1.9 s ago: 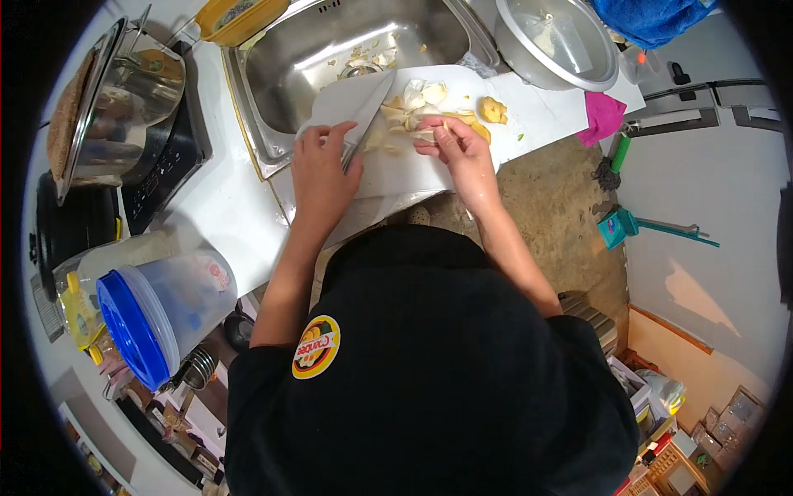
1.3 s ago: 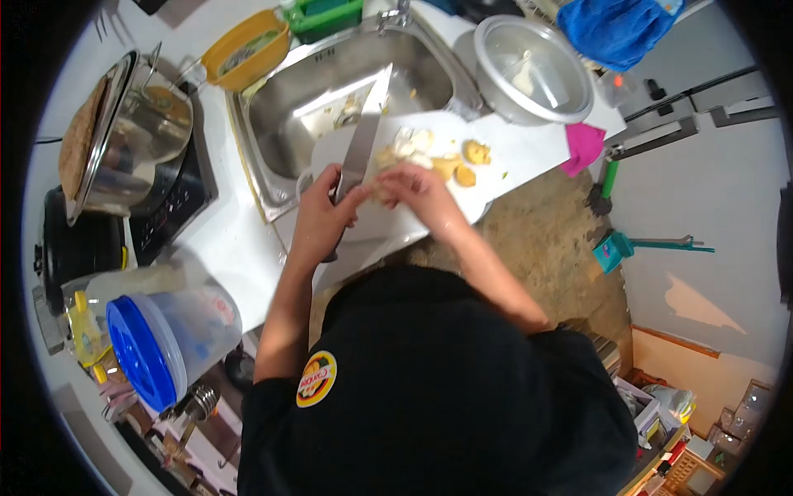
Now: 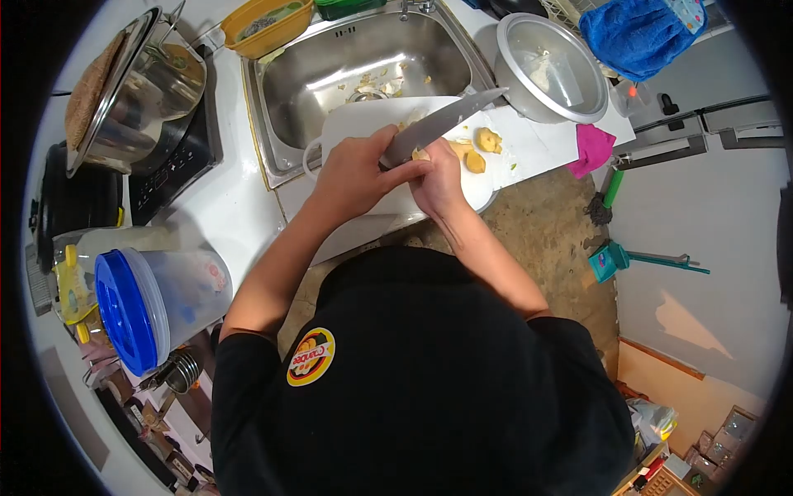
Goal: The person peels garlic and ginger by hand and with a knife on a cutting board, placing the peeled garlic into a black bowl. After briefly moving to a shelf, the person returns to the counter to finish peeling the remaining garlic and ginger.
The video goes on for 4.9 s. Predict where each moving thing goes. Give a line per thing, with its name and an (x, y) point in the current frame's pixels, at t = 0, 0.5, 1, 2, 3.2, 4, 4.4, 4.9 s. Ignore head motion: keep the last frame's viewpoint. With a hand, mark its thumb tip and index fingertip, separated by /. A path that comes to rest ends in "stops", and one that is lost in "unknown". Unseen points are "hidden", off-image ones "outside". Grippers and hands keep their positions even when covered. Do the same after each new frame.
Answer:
large kitchen knife: (411, 139) (412, 144) (395, 139) (406, 153) (369, 147) (358, 155) stops
garlic clove: (420, 155) (413, 155) (413, 161) (414, 174) (395, 168) hidden hidden hidden
left hand: (423, 171)/(393, 149) (421, 165)/(393, 161) (399, 159)/(389, 169) (409, 173)/(380, 170) (389, 150)/(360, 137) (328, 413)/(320, 414) (385, 488)/(383, 487) outside
right hand: (421, 130)/(397, 125) (419, 130)/(398, 129) (409, 144)/(389, 150) (404, 180)/(409, 167) (407, 178)/(406, 167) (345, 357)/(338, 357) (366, 388)/(362, 382) outside

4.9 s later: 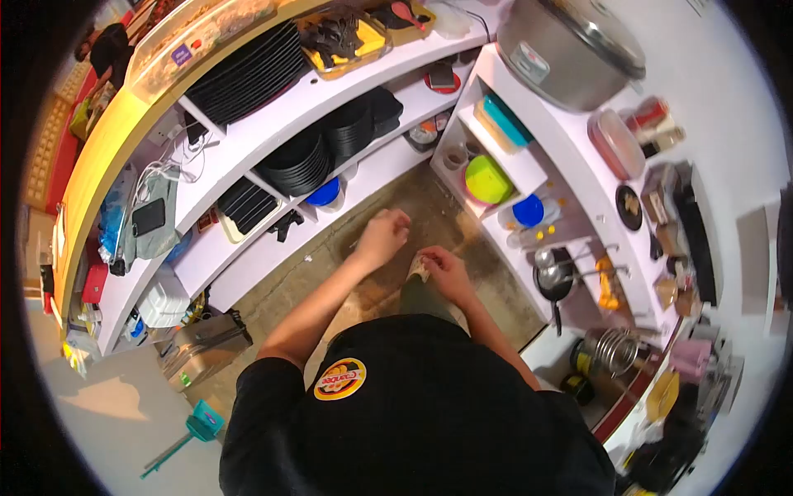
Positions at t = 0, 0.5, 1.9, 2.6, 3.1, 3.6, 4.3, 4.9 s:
black bowl: (348, 129) (353, 122) (506, 370) outside outside outside stops
left hand: (405, 230)/(406, 222) (360, 142)/(358, 125) (473, 354)/(481, 373) outside outside outside outside outside
right hand: (425, 260)/(421, 253) (429, 195)/(420, 189) (508, 410)/(509, 405) outside outside outside outside outside

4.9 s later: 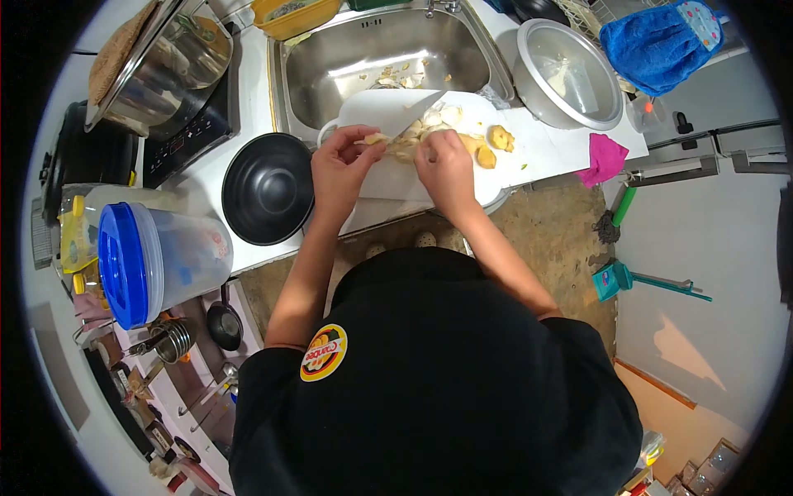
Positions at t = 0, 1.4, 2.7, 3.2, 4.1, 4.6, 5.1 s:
large kitchen knife: (396, 126) (396, 126) (384, 129) (365, 132) (406, 118) stops
garlic clove: (373, 139) (406, 144) (279, 192) stops
garlic clove: hidden hidden hidden (408, 111) (431, 126) (430, 133) (439, 126)
left hand: (381, 147)/(375, 132) (390, 143)/(397, 136) (375, 149)/(381, 122) (367, 144)/(359, 101) (433, 131)/(401, 135) (433, 135)/(407, 142) (420, 127)/(411, 142)
right hand: (423, 146)/(426, 145) (418, 147)/(418, 149) (417, 125)/(422, 120) (409, 123)/(406, 102) (443, 131)/(421, 112) (441, 135)/(434, 127) (429, 131)/(420, 117)

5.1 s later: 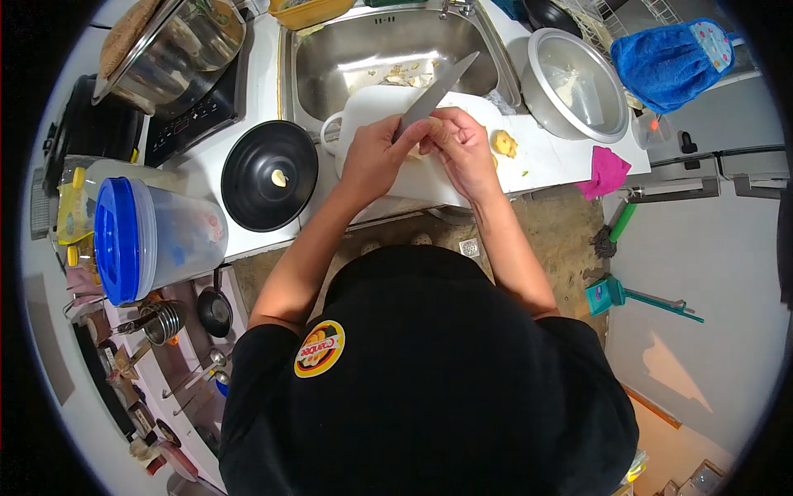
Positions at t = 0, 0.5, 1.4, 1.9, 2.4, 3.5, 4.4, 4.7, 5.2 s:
large kitchen knife: (411, 118) (385, 123) (372, 141) (378, 133) (396, 114) (419, 130) (419, 124) stops
garlic clove: (443, 123) (451, 119) (252, 165) (282, 190) stops
garlic clove: hidden hidden hidden (420, 113) (431, 118) (433, 141) (437, 132) stops
left hand: (425, 124)/(415, 140) (388, 125)/(376, 105) (256, 167)/(250, 158) (373, 158)/(371, 129) (398, 127)/(406, 116) (437, 150)/(401, 144) (438, 136)/(413, 144) (439, 132)/(429, 146) (435, 134)/(405, 146)
right hand: (433, 129)/(425, 115) (467, 114)/(447, 111) (441, 129)/(440, 117) (419, 118)/(421, 113) (432, 127)/(422, 112) (435, 136)/(421, 139) (443, 135)/(433, 129) (441, 133)/(433, 126) (438, 129)/(429, 129)

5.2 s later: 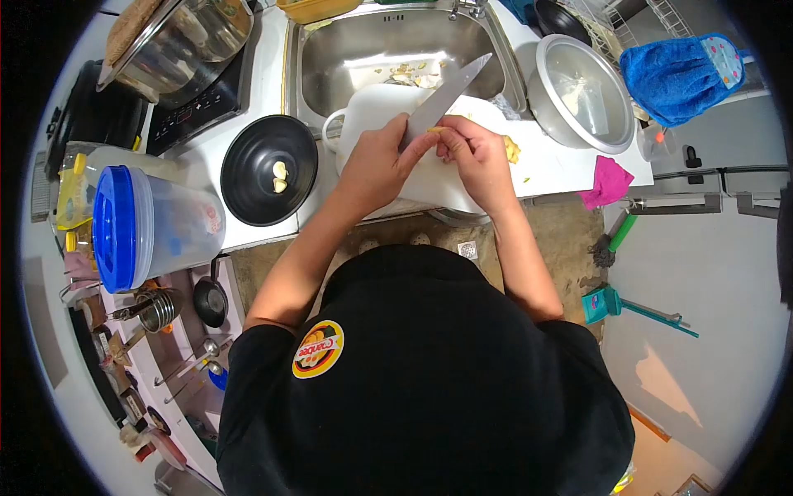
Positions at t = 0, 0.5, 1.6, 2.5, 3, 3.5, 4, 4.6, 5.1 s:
large kitchen knife: (420, 122) (423, 122) (425, 138) (402, 116) (387, 125) (404, 97) stops
garlic clove: (436, 130) hidden (446, 145) (463, 123) (455, 125) (430, 127) (403, 118) (386, 122) (386, 126)
left hand: (436, 136)/(406, 147) (436, 134)/(427, 150) (432, 147)/(408, 157) (419, 122)/(391, 138) (401, 127)/(383, 109) (431, 132)/(431, 122) (393, 123)/(406, 104) (393, 133)/(399, 113) (385, 130)/(395, 111)
right hand: (440, 132)/(431, 131) (436, 132)/(428, 132) (432, 149)/(431, 135) (465, 131)/(471, 128) (459, 130)/(455, 114) (439, 129)/(444, 112) (441, 125)/(442, 113) (402, 129)/(404, 122) (404, 128)/(408, 121)

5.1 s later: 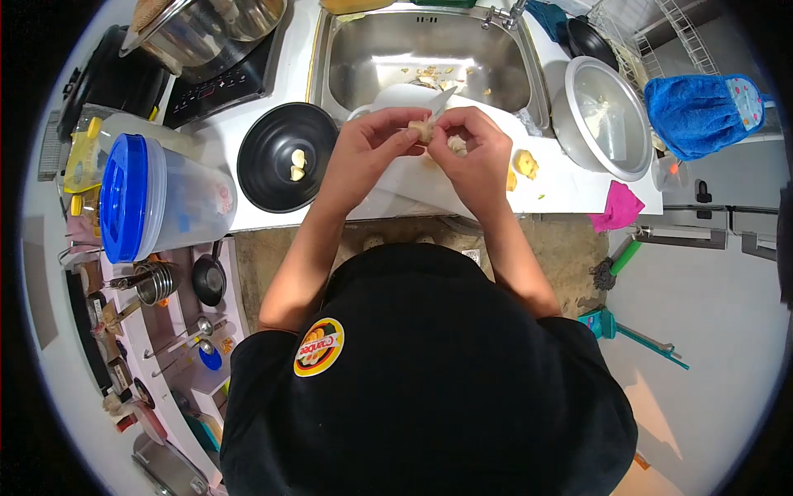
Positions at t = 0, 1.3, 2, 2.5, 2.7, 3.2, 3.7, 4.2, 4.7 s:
large kitchen knife: (436, 103) (394, 129) (423, 126) (428, 128) (429, 126) (431, 123) (434, 127) (440, 121) (443, 126)
garlic clove: (420, 130) (295, 150) stops
garlic clove: hidden (443, 97) (447, 137) (453, 129) (453, 129) (451, 128) (447, 141) (459, 132) (465, 140)
left hand: (415, 133)/(426, 115) (402, 148)/(398, 134) (443, 135)/(436, 143) (450, 141)/(440, 148) (442, 137)/(441, 154) (451, 139)/(431, 144) (452, 149)/(416, 140) (463, 142)/(425, 133) (459, 145)/(421, 128)
right hand: (433, 133)/(438, 126) (442, 106)/(449, 99) (455, 146)/(452, 132) (449, 145)/(449, 134) (447, 143)/(447, 133) (448, 140)/(444, 126) (449, 148)/(433, 150) (464, 138)/(443, 136) (472, 142)/(454, 149)

